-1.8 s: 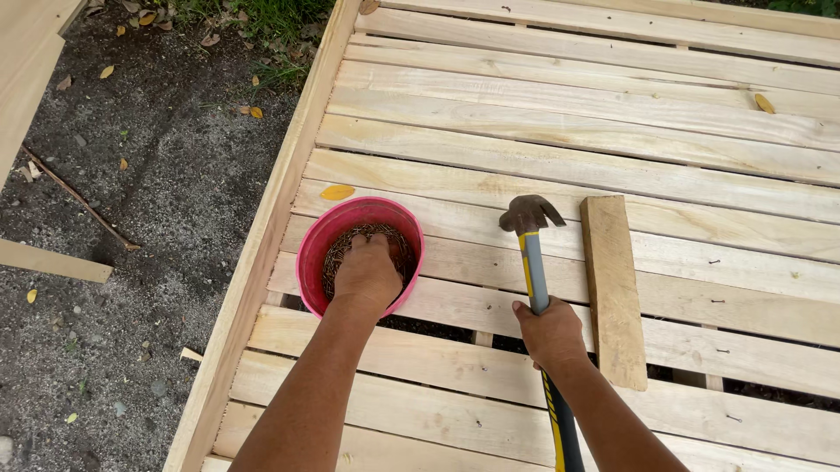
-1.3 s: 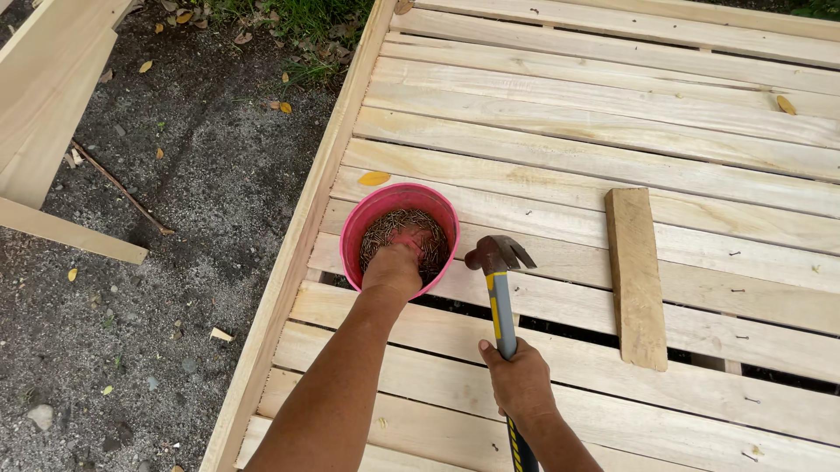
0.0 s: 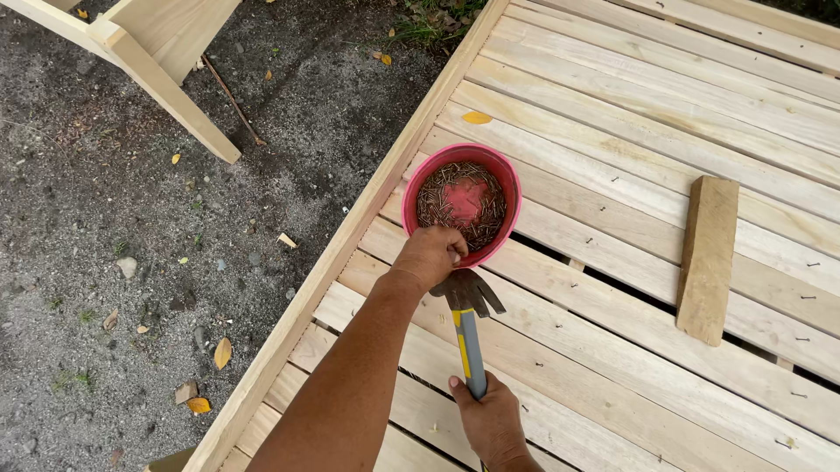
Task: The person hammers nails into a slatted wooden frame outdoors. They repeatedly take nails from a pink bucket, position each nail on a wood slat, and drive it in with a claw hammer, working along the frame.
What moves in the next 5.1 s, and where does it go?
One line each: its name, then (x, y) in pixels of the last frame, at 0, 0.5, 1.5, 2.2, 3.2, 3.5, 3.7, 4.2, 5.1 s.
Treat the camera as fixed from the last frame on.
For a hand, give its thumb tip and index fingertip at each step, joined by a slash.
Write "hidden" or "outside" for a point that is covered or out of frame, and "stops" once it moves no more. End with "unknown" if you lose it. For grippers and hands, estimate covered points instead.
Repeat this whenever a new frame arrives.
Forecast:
claw hammer with grey, yellow and black handle: (472, 368) (486, 361) (418, 341) (418, 313) (403, 289) (399, 293) (399, 293) (386, 338) (363, 372)
small metal nail: (455, 253) hidden hidden (357, 347) (248, 435) (245, 450) hidden hidden hidden
left hand: (451, 254)/(462, 253) (442, 252)/(449, 241) (360, 288)/(365, 281) (361, 348)/(365, 343) (245, 431)/(244, 428) (244, 444)/(238, 449) (239, 428)/(234, 435) (251, 419)/(245, 419) (257, 418)/(253, 415)
right hand: (450, 377)/(460, 393) (465, 371)/(480, 392) (407, 359)/(427, 361) (412, 329)/(431, 333) (393, 305)/(412, 300) (389, 313)/(409, 310) (391, 312)/(412, 310) (377, 359)/(397, 350) (366, 394)/(390, 388)

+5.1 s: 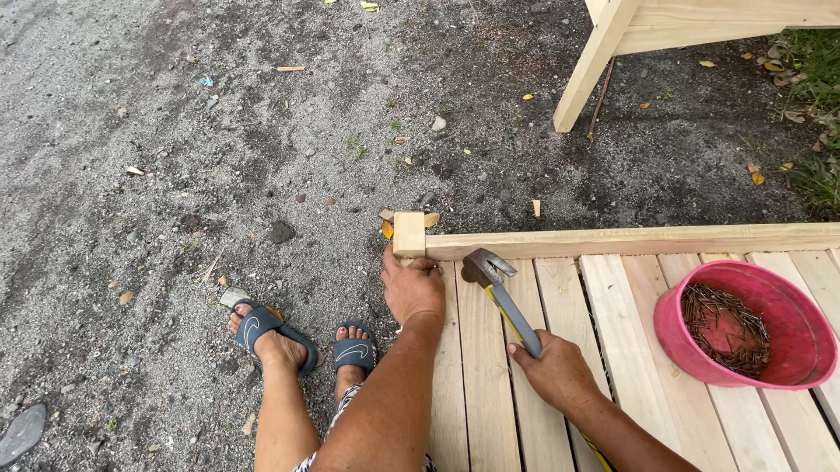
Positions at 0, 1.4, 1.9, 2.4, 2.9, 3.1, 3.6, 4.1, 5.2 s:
claw hammer with grey, yellow and black handle: (525, 333) (509, 326) (507, 322) (504, 319) (506, 315) (501, 318) (510, 314) (497, 316) (580, 307)
left hand: (439, 271)/(438, 267) (440, 275)/(437, 273) (434, 291)/(435, 284) (432, 300)/(438, 288) (432, 292)/(436, 287) (431, 296)/(437, 286) (430, 293)/(435, 285) (431, 294)/(435, 286) (534, 267)/(536, 264)
right hand: (509, 347)/(526, 367) (494, 340)/(513, 355) (491, 335)/(512, 353) (487, 333)/(509, 348) (488, 329)/(506, 344) (486, 333)/(507, 348) (486, 327)/(504, 342) (487, 335)/(502, 346) (569, 322)/(582, 324)

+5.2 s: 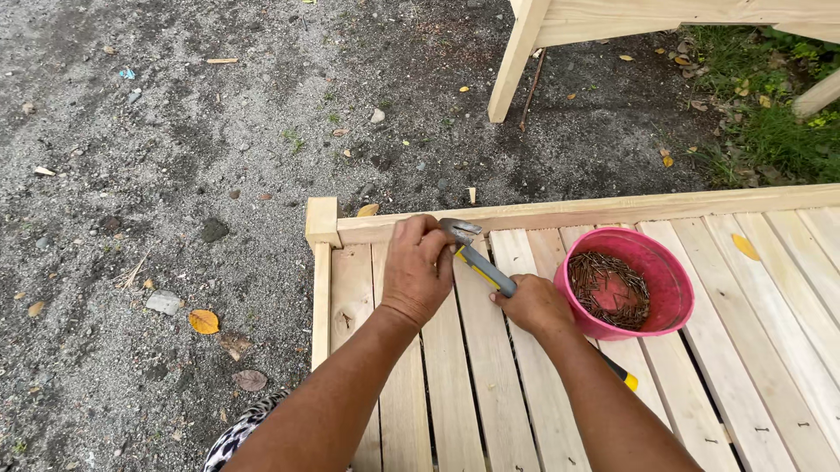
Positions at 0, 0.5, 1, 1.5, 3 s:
left hand: (448, 246)/(450, 243) (612, 337)/(619, 339) (624, 315)/(602, 293) (610, 296)/(613, 294) (558, 246)/(560, 239)
right hand: (493, 299)/(507, 300) (489, 299)/(502, 302) (497, 301)/(504, 302) (494, 302)/(502, 302) (502, 293)/(517, 270)

